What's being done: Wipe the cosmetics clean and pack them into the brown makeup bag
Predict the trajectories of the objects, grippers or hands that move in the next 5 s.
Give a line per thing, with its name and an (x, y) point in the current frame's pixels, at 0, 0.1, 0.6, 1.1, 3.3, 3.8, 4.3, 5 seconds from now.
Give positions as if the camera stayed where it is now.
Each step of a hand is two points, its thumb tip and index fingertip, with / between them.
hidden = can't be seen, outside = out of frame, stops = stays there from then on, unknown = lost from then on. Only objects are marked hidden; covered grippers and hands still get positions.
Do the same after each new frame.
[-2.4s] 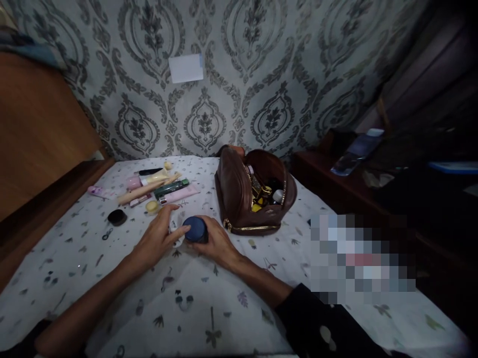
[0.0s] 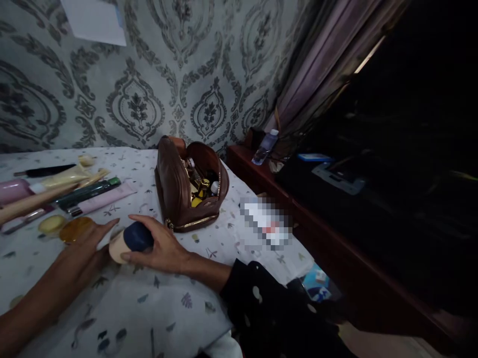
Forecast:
cream jar with dark blue lid: (131, 242) (128, 245) (138, 240) (136, 236) (117, 247) (120, 247) (131, 243) (125, 247)
white wipe: (99, 237) (97, 236) (119, 252) (113, 248) hidden hidden hidden (96, 240)
left hand: (107, 243)/(118, 220) (103, 240)/(111, 215) (112, 260)/(134, 242) (102, 253)/(128, 240) unknown
right hand: (116, 263)/(125, 217) (114, 268)/(119, 221) (127, 258)/(125, 223) (127, 255)/(130, 223) (116, 271)/(119, 229) (115, 275)/(123, 225) (115, 274)/(127, 225) (122, 265)/(122, 229)

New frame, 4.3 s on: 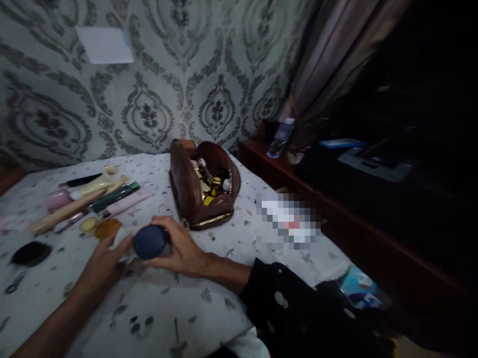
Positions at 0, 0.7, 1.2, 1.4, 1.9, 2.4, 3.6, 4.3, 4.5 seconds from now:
cream jar with dark blue lid: (152, 243) (146, 246) (151, 251) (158, 244) (178, 199) (199, 135) (192, 151) stops
white wipe: hidden (122, 240) (137, 245) (141, 249) (122, 241) hidden (137, 244) (146, 247) (146, 245)
right hand: (139, 270)/(146, 226) (145, 263)/(143, 230) (145, 263)/(153, 245) (147, 262)/(155, 243) (163, 216)/(175, 192) (190, 144)/(200, 130) (192, 161)/(194, 153) stops

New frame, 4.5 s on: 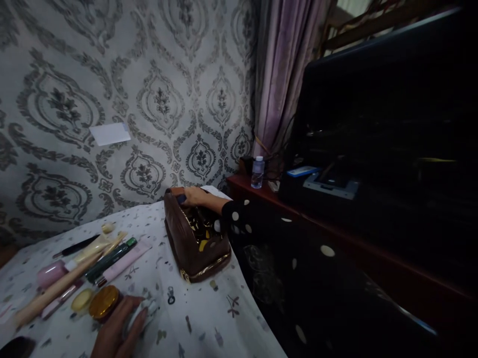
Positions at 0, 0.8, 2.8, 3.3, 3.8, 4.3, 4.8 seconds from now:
white wipe: (143, 312) (107, 300) hidden hidden (87, 346) (105, 345) (113, 337)
small pink jar: (52, 275) (52, 275) (18, 271) (93, 344) (111, 327) (112, 325) (119, 320)
red jar with gold lid: (105, 303) hidden (123, 278) (119, 282) stops
left hand: (144, 316)/(145, 307) (93, 295)/(97, 291) (43, 265)/(27, 262) outside/(105, 316) (78, 325)/(92, 309) (105, 355)/(100, 326) (112, 339)/(117, 318)
right hand: (182, 208)/(184, 201) (126, 284)/(122, 281) (121, 289)/(129, 260) outside/(100, 310) outside/(102, 313) (107, 356)/(105, 320) (122, 336)/(108, 323)

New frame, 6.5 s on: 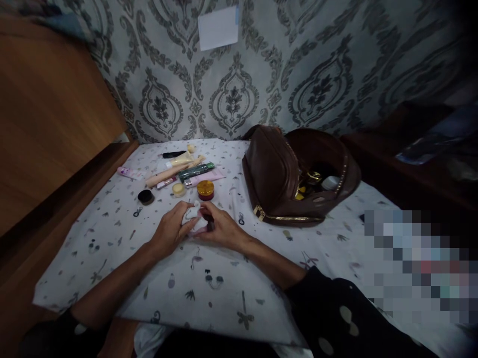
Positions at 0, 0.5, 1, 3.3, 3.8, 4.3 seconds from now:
white wipe: (194, 219) (187, 213) (185, 210) hidden hidden (190, 218)
small pink jar: (204, 223) (197, 225) (196, 227) (334, 108) hidden hidden
left hand: (196, 216)/(195, 210) (193, 210)/(190, 216) (189, 208)/(190, 209) unknown
right hand: (193, 238)/(195, 210) (191, 238)/(195, 216) (198, 242)/(193, 215) (312, 127)/(325, 102) (289, 152)/(287, 146) (284, 153)/(285, 148)

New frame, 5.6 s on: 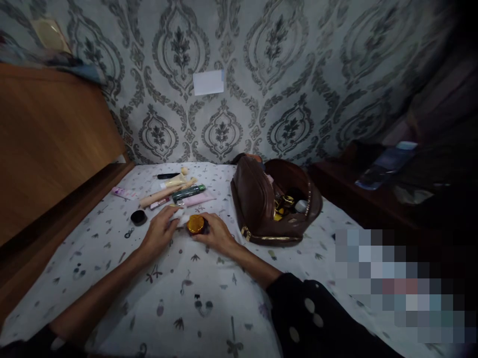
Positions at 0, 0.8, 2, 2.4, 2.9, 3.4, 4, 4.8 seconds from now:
white wipe: (180, 218) (202, 227) (186, 227) (186, 229) (189, 229) (190, 229) (180, 228) (189, 227)
red jar with gold lid: (197, 225) (207, 229) (203, 225) (202, 221) (204, 222) (200, 230) (195, 224) (202, 227)
left hand: (180, 217)/(185, 209) (196, 239)/(210, 227) (197, 229)/(190, 232) (186, 220)/(185, 226) (189, 230)/(189, 228) (190, 227)/(193, 224) (189, 224)/(189, 223) (189, 228)/(197, 218)
right hand: (192, 238)/(195, 220) (195, 235)/(199, 231) (194, 236)/(201, 220) (195, 232)/(200, 216) (195, 232)/(201, 217) (196, 240)/(188, 218) (191, 238)/(192, 212) (193, 236)/(194, 218)

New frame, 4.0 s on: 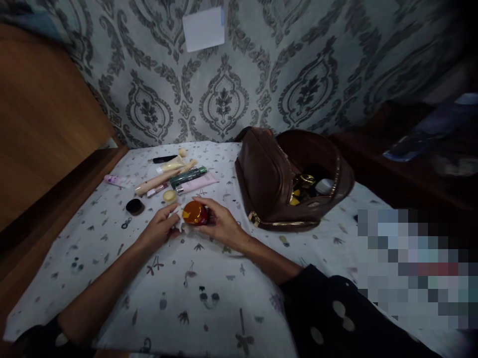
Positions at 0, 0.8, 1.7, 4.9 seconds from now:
white wipe: (178, 218) (188, 217) (203, 215) (188, 222)
red jar with gold lid: (195, 213) (204, 215) (201, 201) (290, 161)
left hand: (188, 213)/(189, 211) (188, 218)/(196, 207) (196, 231)/(203, 229) (188, 219)/(183, 210)
right hand: (192, 229)/(190, 200) (194, 226)/(194, 206) (211, 196)/(201, 205) (288, 172)/(288, 162)

